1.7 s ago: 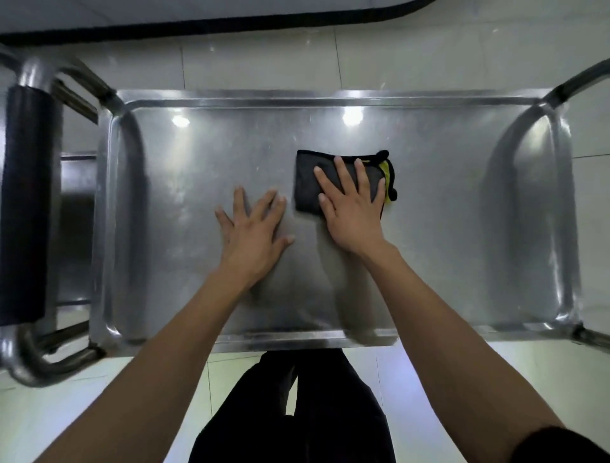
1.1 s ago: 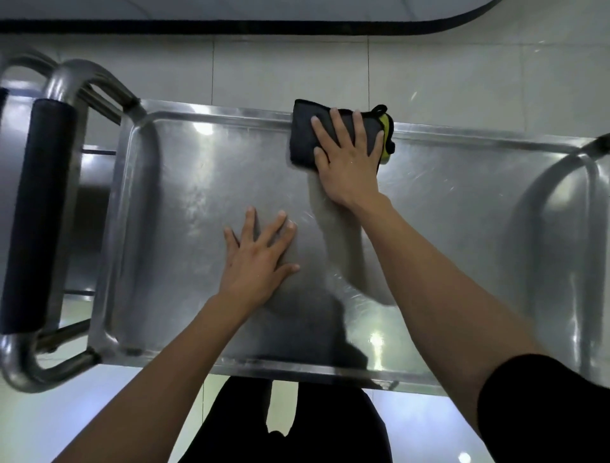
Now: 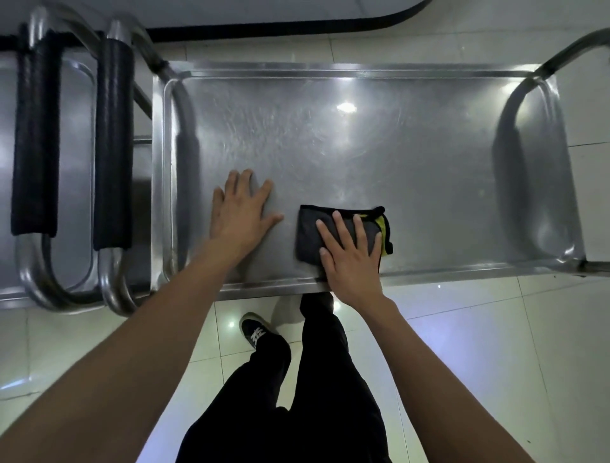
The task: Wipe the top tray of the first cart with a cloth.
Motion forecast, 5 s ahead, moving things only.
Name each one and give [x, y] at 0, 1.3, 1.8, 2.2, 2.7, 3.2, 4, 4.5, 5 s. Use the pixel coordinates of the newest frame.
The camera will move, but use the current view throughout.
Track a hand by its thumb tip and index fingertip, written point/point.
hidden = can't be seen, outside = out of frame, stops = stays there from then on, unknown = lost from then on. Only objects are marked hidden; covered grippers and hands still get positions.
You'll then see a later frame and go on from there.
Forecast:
dark gray and yellow cloth: [341, 237] [315, 226] [285, 236] [271, 130] [259, 115] [250, 189] [203, 264] [198, 226] [203, 92]
left hand: [279, 213]/[265, 180] [254, 219]/[247, 189] [232, 226]/[227, 197] [232, 229]/[227, 201] [241, 218]/[228, 200] [249, 271]/[237, 259] [256, 299]/[247, 298] [245, 272]/[236, 268] [258, 201]/[226, 195]
right hand: [326, 247]/[324, 222] [299, 241]/[298, 213] [268, 250]/[265, 222] [256, 140]/[253, 116] [242, 126]/[239, 102] [252, 207]/[241, 182] [212, 280]/[176, 281] [205, 234]/[175, 236] [203, 94]/[174, 86]

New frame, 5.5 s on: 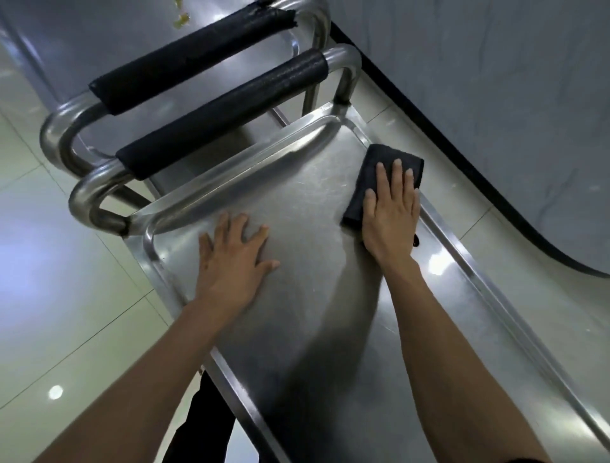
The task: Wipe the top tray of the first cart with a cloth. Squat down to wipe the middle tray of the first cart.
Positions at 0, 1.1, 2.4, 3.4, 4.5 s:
dark gray and yellow cloth: [384, 190] [353, 394] outside [223, 373] [255, 331]
left hand: [275, 257]/[263, 222] [242, 377]/[253, 355] outside [188, 335]/[206, 318] [196, 288]/[206, 279]
right hand: [373, 192]/[385, 168] [314, 394]/[346, 369] outside [230, 378]/[239, 367] [249, 331]/[267, 320]

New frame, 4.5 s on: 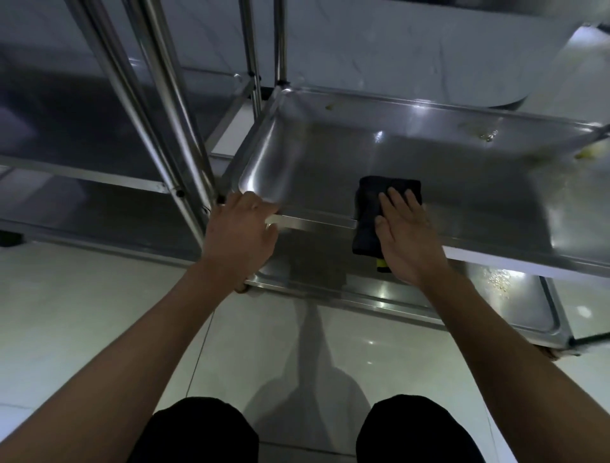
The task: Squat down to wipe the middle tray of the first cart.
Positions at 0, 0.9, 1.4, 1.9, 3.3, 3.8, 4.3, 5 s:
dark gray and yellow cloth: [387, 219] [393, 240] [300, 219] [274, 208] [440, 227] [303, 192] [345, 194] [508, 219]
left hand: [268, 227]/[271, 209] [256, 260]/[260, 239] [252, 256]/[256, 240] [252, 266]/[251, 247] [282, 226]/[273, 225] [265, 237]/[267, 231] [283, 228]/[272, 229] [384, 225]/[377, 220]
right hand: [382, 218]/[387, 195] [382, 239]/[388, 212] [281, 220]/[287, 193] [268, 211]/[262, 186] [422, 227]/[436, 200] [284, 192]/[289, 164] [334, 192]/[338, 166] [496, 213]/[500, 190]

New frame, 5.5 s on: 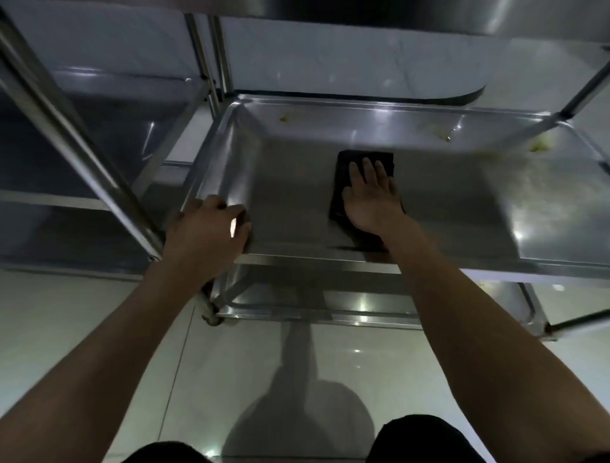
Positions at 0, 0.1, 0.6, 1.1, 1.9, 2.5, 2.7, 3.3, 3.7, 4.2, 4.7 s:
dark gray and yellow cloth: [364, 192] [333, 186] [230, 171] [344, 176] [448, 207] [429, 228] [427, 227] [423, 221] [424, 219] [463, 237] [468, 241]
left hand: [247, 223]/[240, 218] [247, 224]/[241, 214] [245, 227]/[240, 218] [270, 221]/[260, 215] [350, 227]/[338, 209] [382, 250]/[371, 251] [382, 249]/[372, 245] [375, 243]/[366, 240] [377, 238]/[364, 240] [442, 276]/[432, 270] [432, 281]/[426, 258]
right hand: [346, 186]/[355, 162] [315, 182]/[322, 158] [214, 170]/[214, 149] [334, 171]/[338, 150] [438, 203]/[441, 179] [423, 231]/[427, 202] [421, 231]/[426, 203] [415, 223]/[419, 201] [412, 221]/[416, 193] [462, 237]/[457, 209] [465, 241]/[459, 212]

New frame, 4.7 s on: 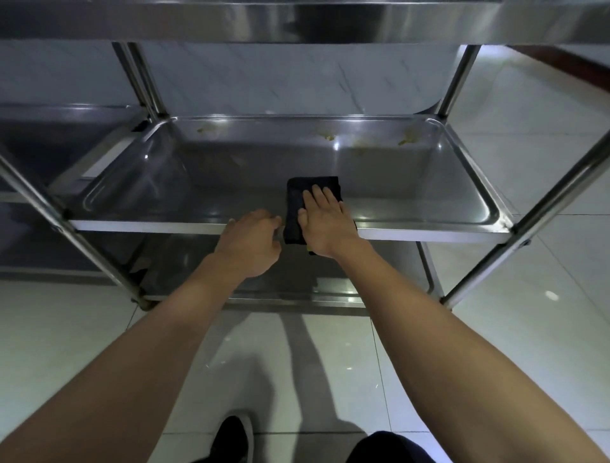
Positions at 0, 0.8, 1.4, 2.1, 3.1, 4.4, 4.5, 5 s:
dark gray and yellow cloth: [314, 211] [312, 210] [312, 210] [335, 206] [436, 201] [463, 190] [465, 190] [391, 175]
left hand: [273, 241]/[277, 225] [274, 240]/[279, 215] [270, 235]/[278, 215] [301, 205]/[299, 214] [323, 207]/[323, 206] [358, 200]/[349, 198] [358, 199]/[349, 197] [305, 193]/[293, 197]
right hand: [305, 209]/[309, 189] [303, 208]/[306, 188] [303, 208]/[305, 188] [327, 202]/[327, 181] [420, 197]/[424, 178] [453, 180]/[454, 163] [454, 181]/[456, 164] [378, 170]/[379, 153]

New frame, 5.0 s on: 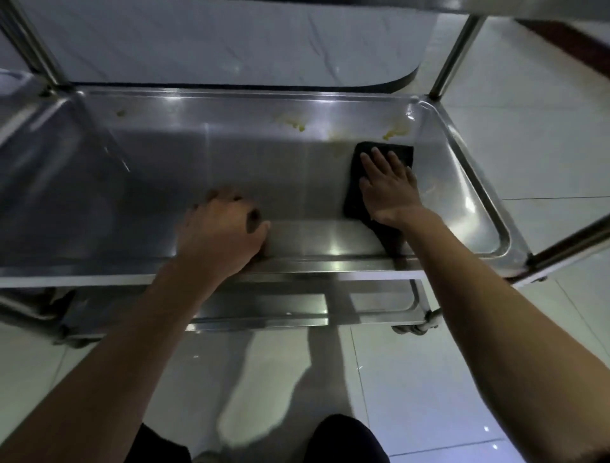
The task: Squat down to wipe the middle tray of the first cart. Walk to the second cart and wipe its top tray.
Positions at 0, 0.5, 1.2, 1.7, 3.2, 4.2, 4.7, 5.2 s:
dark gray and yellow cloth: [379, 183] [232, 173] [438, 172] [454, 215] [458, 278] hidden hidden hidden
left hand: [269, 222]/[254, 224] [235, 231]/[232, 226] [332, 215]/[324, 213] [339, 231]/[326, 228] [379, 320]/[384, 284] unknown
right hand: [364, 177]/[365, 153] [214, 173]/[209, 150] [429, 163]/[430, 143] [441, 211]/[441, 188] [461, 315]/[463, 266] unknown

